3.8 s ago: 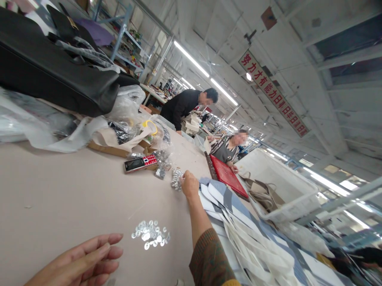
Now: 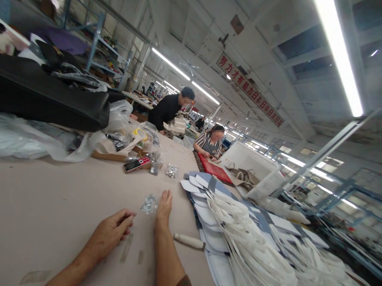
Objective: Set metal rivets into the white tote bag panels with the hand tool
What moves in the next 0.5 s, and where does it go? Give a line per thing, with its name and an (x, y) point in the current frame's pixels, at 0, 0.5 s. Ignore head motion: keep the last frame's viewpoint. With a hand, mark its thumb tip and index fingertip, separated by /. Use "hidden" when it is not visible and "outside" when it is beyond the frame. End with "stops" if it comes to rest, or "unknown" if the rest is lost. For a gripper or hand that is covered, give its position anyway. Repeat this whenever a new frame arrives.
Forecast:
right hand: (166, 192)/(167, 187) (191, 248)/(185, 236)

